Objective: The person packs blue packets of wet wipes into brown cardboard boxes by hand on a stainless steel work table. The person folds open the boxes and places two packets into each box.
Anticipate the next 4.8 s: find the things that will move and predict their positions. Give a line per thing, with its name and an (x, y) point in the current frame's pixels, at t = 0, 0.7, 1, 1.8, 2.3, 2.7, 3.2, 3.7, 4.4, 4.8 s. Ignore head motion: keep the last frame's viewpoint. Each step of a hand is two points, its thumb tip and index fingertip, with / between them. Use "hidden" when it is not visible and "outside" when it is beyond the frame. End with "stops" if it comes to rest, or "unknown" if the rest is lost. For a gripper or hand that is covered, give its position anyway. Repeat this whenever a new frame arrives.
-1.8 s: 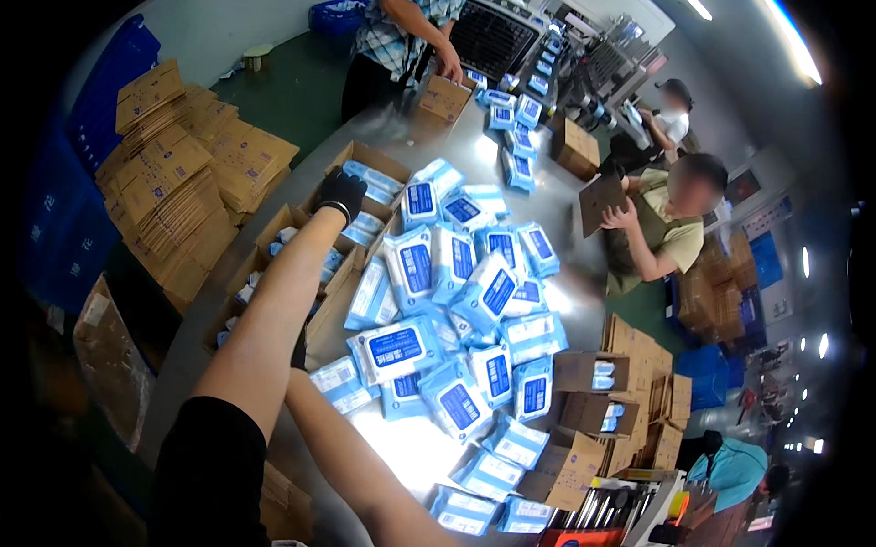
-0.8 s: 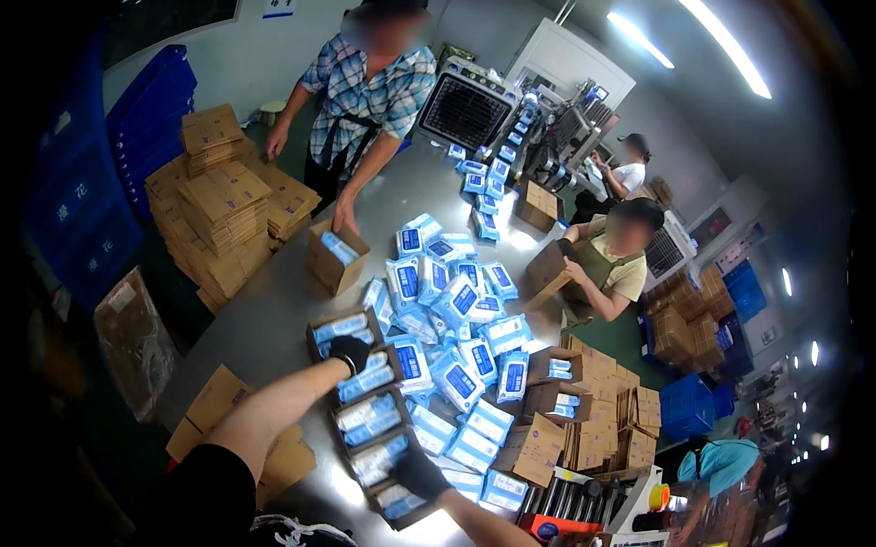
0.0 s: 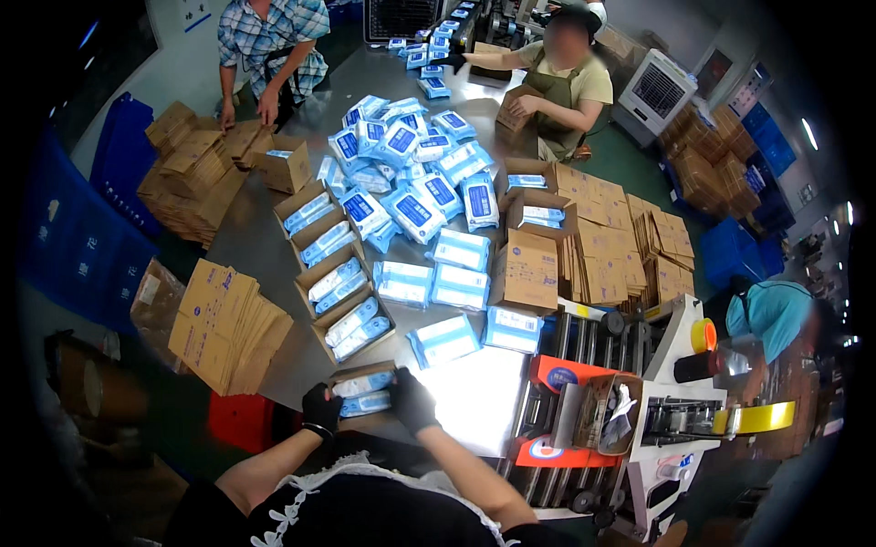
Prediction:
small brown cardboard box: (365, 391) (434, 399) (445, 399) (503, 411) hidden hidden hidden hidden hidden hidden
small brown cardboard box: (355, 331) (355, 331) (355, 331) (363, 330) (387, 388) (392, 383) (388, 409) (516, 407) hidden hidden
small brown cardboard box: (335, 286) (335, 286) (335, 286) (335, 286) (335, 286) (335, 286) (335, 286) (338, 325) (361, 388) (357, 399)
left hand: (340, 397)/(331, 400) (439, 406)/(425, 392) (427, 425)/(434, 399) (374, 368)/(362, 345) (377, 418)/(365, 403) (382, 412)/(380, 391) (364, 404)/(365, 386) (333, 356)/(330, 359) (356, 428)/(353, 414) (349, 395)/(337, 370)
right hand: (397, 385)/(399, 379) (441, 405)/(455, 402) (450, 419)/(457, 411) (464, 406)/(478, 387) (411, 403)/(420, 397) (396, 410)/(404, 381) (362, 409)/(375, 380) (503, 415)/(522, 390) (362, 414)/(374, 400) (353, 395)/(356, 374)

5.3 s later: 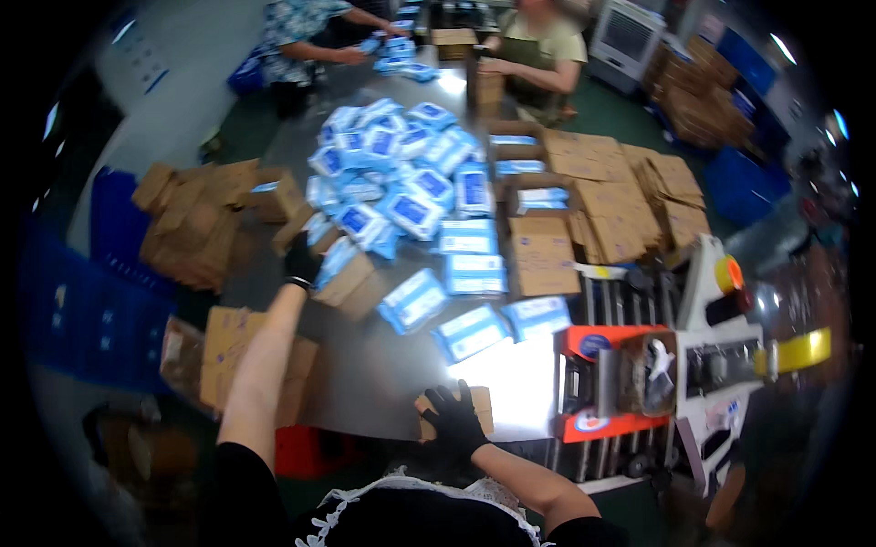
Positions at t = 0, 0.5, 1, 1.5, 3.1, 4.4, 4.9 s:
small brown cardboard box: (454, 413) (546, 389) (566, 386) hidden hidden hidden hidden
small brown cardboard box: (345, 278) (351, 327) (399, 398) (391, 381) (520, 404) hidden hidden
small brown cardboard box: (307, 235) (310, 296) (361, 360) (372, 332) (376, 337) (404, 388) (533, 389)
left hand: (320, 259)/(304, 238) (324, 313)/(318, 309) (369, 384)/(363, 384) (377, 402)/(368, 402) (409, 367)/(397, 353) (383, 387)/(393, 378) (490, 424)/(494, 387)
right hand: (425, 438)/(420, 402) (516, 416)/(519, 378) (543, 403)/(553, 370) (421, 374)/(430, 370) (485, 428)/(489, 390) (363, 396)/(365, 373) (499, 406)/(506, 374)

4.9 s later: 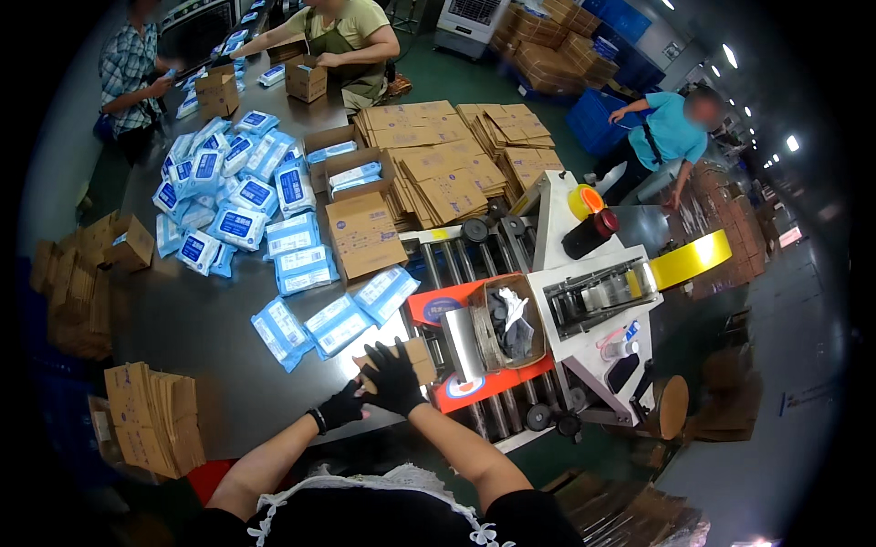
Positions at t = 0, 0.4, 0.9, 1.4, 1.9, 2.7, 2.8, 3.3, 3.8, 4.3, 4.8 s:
small brown cardboard box: (397, 369) (419, 357) hidden hidden hidden hidden hidden hidden hidden hidden hidden
small brown cardboard box: (365, 235) (365, 235) (365, 235) (365, 237) (367, 262) (349, 329) (360, 332) (355, 329) (411, 353) hidden hidden
blue wet wipes packet: (385, 293) (385, 293) (371, 303) (293, 370) stops
blue wet wipes packet: (338, 324) (338, 324) (338, 324) (250, 376) (239, 364) stops
left hand: (368, 413)/(361, 375) (353, 396)/(345, 371) (282, 416)/(268, 395) (290, 387)/(270, 362) (370, 244)/(361, 239) (338, 335)/(334, 324) (348, 337)/(349, 325) (347, 336)/(328, 318) (385, 382)/(385, 371) (183, 413)/(167, 401) (151, 429)/(136, 422)
right hand: (361, 394)/(356, 361) (393, 372)/(398, 347) (371, 310)/(401, 288) (404, 270)/(420, 257) (395, 281)/(403, 276) (393, 310)/(406, 318) (391, 317)/(398, 318) (349, 332)/(355, 329) (383, 377)/(388, 345) (313, 398)/(308, 386) (190, 416)/(203, 412)

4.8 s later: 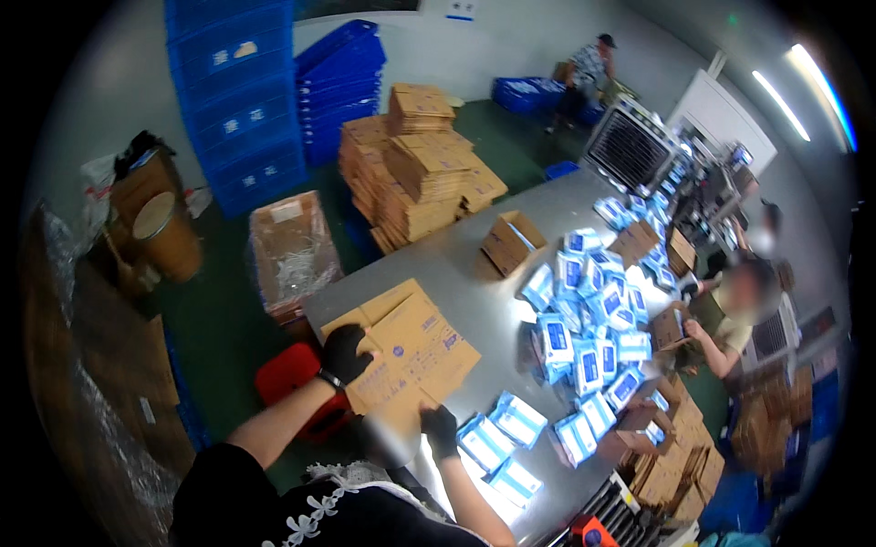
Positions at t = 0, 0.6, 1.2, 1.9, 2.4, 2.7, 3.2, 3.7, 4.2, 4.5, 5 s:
small brown cardboard box: (404, 369) (492, 454) (493, 462) (485, 454) (459, 461) (446, 458) (441, 466) (448, 470) (474, 495) (481, 485) (473, 491)
blue wet wipes packet: (515, 484) (515, 484) (515, 484) (515, 484) (515, 484) (523, 476) (511, 445) (479, 410) (471, 502) (478, 482) (473, 485)
blue wet wipes packet: (485, 443) (485, 443) (485, 443) (485, 443) (485, 443) (485, 443) (485, 443) (466, 426) (465, 503) (470, 489) (461, 496)
left hand: (376, 358)/(370, 333) (494, 465)/(503, 440) (459, 448)/(465, 434) (452, 470)/(478, 433) (436, 431)/(439, 443) (418, 436)/(420, 425) (412, 442)/(410, 430) (418, 451)/(418, 437) (473, 481)/(468, 467) (456, 473)/(457, 467) (451, 495)/(453, 482)
right hand: (425, 408)/(431, 415) (487, 469)/(489, 467) (500, 467)/(529, 448) (504, 457)/(502, 456) (413, 453)/(423, 453) (500, 474)/(507, 467) (510, 449)/(518, 445) (466, 432)/(481, 423) (473, 507)/(491, 491) (467, 510)/(490, 494) (445, 505)/(457, 493)

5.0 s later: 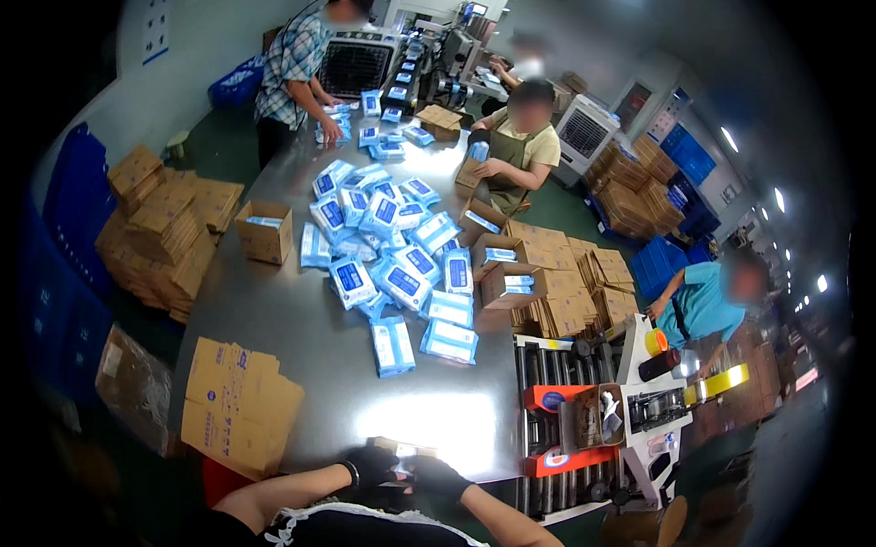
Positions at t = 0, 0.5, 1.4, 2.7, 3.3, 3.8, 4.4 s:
small brown cardboard box: (402, 462) (430, 463) hidden hidden hidden hidden hidden
small brown cardboard box: (235, 405) (235, 405) (235, 404) (411, 421) (417, 405) (381, 438) (376, 459)
blue wet wipes packet: (449, 342) (449, 342) (449, 342) (449, 342) (449, 342) (449, 342) (436, 356)
left hand: (397, 476)/(389, 464) (410, 460)/(402, 447) (203, 397)/(180, 383) (401, 406)/(396, 397) (421, 427)/(411, 389) (361, 433)/(354, 431) (348, 454)/(339, 447)
right hand: (400, 487)/(400, 470) (401, 467)/(409, 442) (324, 455)/(324, 446) (428, 429)/(425, 419) (447, 408)/(440, 406) (359, 464)/(358, 452) (444, 371)/(454, 347)

